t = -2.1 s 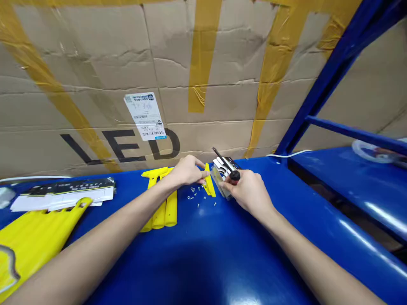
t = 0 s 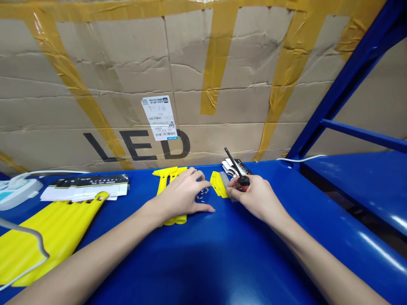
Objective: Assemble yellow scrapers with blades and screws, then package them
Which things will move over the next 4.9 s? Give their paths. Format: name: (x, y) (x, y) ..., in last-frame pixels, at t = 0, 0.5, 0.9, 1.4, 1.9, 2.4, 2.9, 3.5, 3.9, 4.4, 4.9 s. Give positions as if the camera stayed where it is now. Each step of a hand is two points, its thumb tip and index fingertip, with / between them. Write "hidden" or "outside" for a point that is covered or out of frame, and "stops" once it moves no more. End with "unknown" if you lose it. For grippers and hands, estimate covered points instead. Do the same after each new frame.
red and black screwdriver: (242, 179) (213, 191) (174, 197) (203, 189) (245, 180) (258, 177) (284, 166) (324, 156) (324, 155) (293, 160) (207, 179)
yellow scraper handle: hidden hidden hidden hidden (215, 191) (222, 189) (237, 172) (277, 137) (274, 135) (243, 154) (149, 224)
black and white packaging card: (87, 186) (87, 186) (80, 188) (156, 174) (227, 197) (237, 196) (204, 168) (246, 167) (246, 163) (242, 170) (242, 170)
left hand: (215, 211)/(212, 188) (164, 194)/(163, 189) (94, 201)/(108, 188) (140, 191)/(150, 185) (202, 193)/(210, 192) (229, 227)/(242, 184) (209, 193)/(206, 158) (253, 177)/(242, 158) (259, 169)/(241, 157) (227, 169)/(224, 167) (188, 210)/(198, 206)
right hand: (231, 189)/(228, 189) (201, 202)/(202, 185) (164, 209)/(167, 187) (185, 175)/(191, 184) (226, 194)/(252, 195) (237, 191)/(264, 189) (259, 170)/(286, 178) (299, 145)/(306, 155) (300, 145)/(303, 152) (269, 159)/(282, 172) (188, 192)/(216, 192)

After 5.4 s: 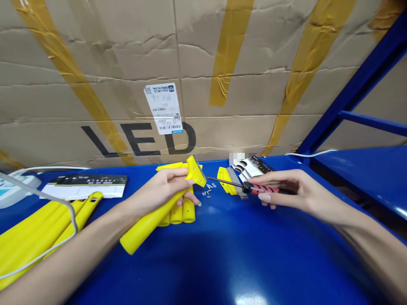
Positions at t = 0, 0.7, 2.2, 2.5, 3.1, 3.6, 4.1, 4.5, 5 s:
red and black screwdriver: (253, 189) (253, 194) (257, 176) (262, 177) (261, 173) (264, 177) (268, 173) (263, 172) (263, 175)
yellow scraper handle: (162, 209) (164, 216) (177, 224) (177, 224) (175, 224) (175, 223) (176, 221) (179, 226) (179, 229)
left hand: (200, 180)/(197, 186) (203, 183)/(198, 189) (207, 184)/(207, 178) (208, 182)/(209, 179) (204, 181)/(206, 179) (204, 184)/(205, 180) (208, 183)/(210, 180) (210, 190)/(198, 178) (209, 188)/(198, 178)
right hand: (258, 198)/(246, 183) (255, 191)/(244, 188) (286, 160)/(275, 157) (287, 165)/(283, 153) (285, 167)/(282, 155) (281, 170)/(284, 156) (282, 159)/(292, 159) (282, 159)/(292, 160) (285, 156)/(287, 165)

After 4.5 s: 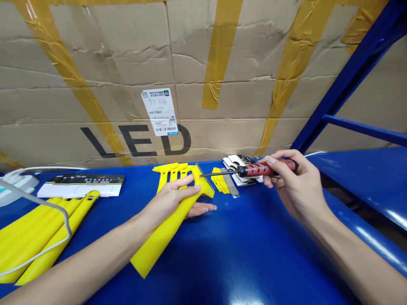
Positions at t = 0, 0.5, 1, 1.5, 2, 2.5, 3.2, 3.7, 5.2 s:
red and black screwdriver: (249, 170) (249, 173) (250, 173) (242, 173) (247, 171) (247, 172) (248, 173) (246, 169) (260, 165)
yellow scraper handle: (172, 222) (172, 224) (175, 229) (173, 225) (174, 229) (176, 228) (176, 228) (176, 228) (186, 191)
left hand: (201, 188)/(191, 177) (200, 186)/(192, 177) (204, 188)/(202, 179) (197, 182)/(184, 168) (201, 186)/(191, 171) (205, 187)/(196, 173) (203, 188)/(197, 174) (203, 187)/(198, 175) (200, 189)/(206, 181)
right hand: (265, 158)/(275, 160) (267, 155)/(269, 164) (278, 155)/(268, 153) (267, 163)/(258, 160) (273, 159)/(266, 150) (273, 158)/(268, 158) (274, 161)/(270, 161) (270, 164)/(269, 159) (280, 156)/(284, 160)

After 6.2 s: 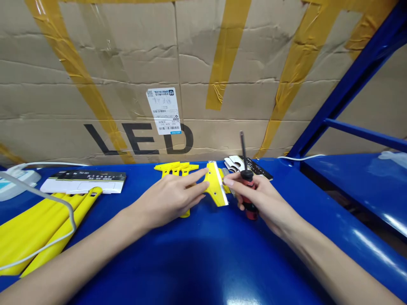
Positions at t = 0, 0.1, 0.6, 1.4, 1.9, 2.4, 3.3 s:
red and black screwdriver: (247, 178) (235, 180) (211, 167) (229, 170) (248, 169) (241, 172) (242, 170)
yellow scraper handle: (188, 188) (190, 189) (144, 194) (150, 184) stops
yellow clamp plate: (216, 185) (217, 186) (192, 170) (213, 175) (222, 174) (225, 178) (224, 180)
metal scraper blade: (222, 184) (223, 182) (200, 170) (222, 185) (238, 174) (234, 179) (236, 183)
left hand: (203, 194)/(207, 191) (203, 196)/(206, 194) (157, 163)/(159, 154) (217, 178)/(213, 166) (220, 168)/(219, 162) (224, 175)/(223, 175) (209, 185)/(209, 189)
right hand: (222, 184)/(223, 182) (211, 192)/(219, 194) (185, 173)/(200, 180) (206, 183)/(222, 189) (242, 180)/(248, 183) (234, 183)/(241, 181) (236, 178)/(246, 184)

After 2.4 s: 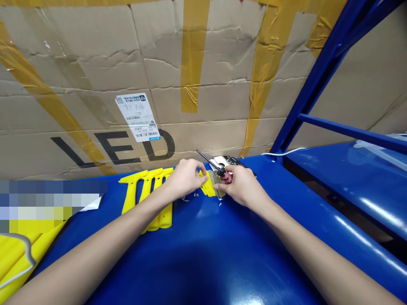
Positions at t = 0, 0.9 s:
left hand: (206, 179)/(205, 178) (190, 191)/(192, 195)

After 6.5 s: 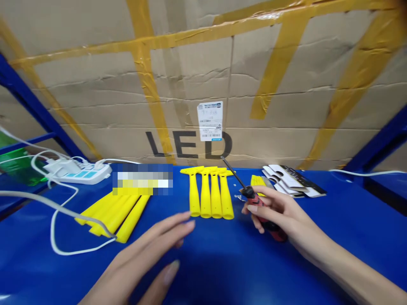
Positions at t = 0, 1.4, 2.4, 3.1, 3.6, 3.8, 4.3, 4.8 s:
red and black screwdriver: (252, 197) (289, 177) (354, 161) (392, 160) (305, 179) (297, 180) (322, 183) (314, 188)
yellow scraper handle: hidden (247, 186) (292, 162) (318, 144) (258, 198) (234, 202) (224, 197) (224, 198)
black and white packaging card: hidden (272, 190) (240, 161) (311, 177) (306, 169) stops
left hand: (173, 263)/(197, 234) (248, 219)/(279, 167) (241, 180)/(239, 144) (313, 200)/(301, 175) (277, 210)/(275, 203) (278, 202)/(270, 185) (254, 182)/(241, 164) (260, 185)/(247, 165)
right hand: (246, 203)/(241, 195) (268, 189)/(278, 190) (332, 167)/(358, 174) (363, 160)/(369, 166) (288, 198)/(296, 200) (291, 188)/(285, 178) (330, 187)/(317, 180) (324, 190)/(310, 186)

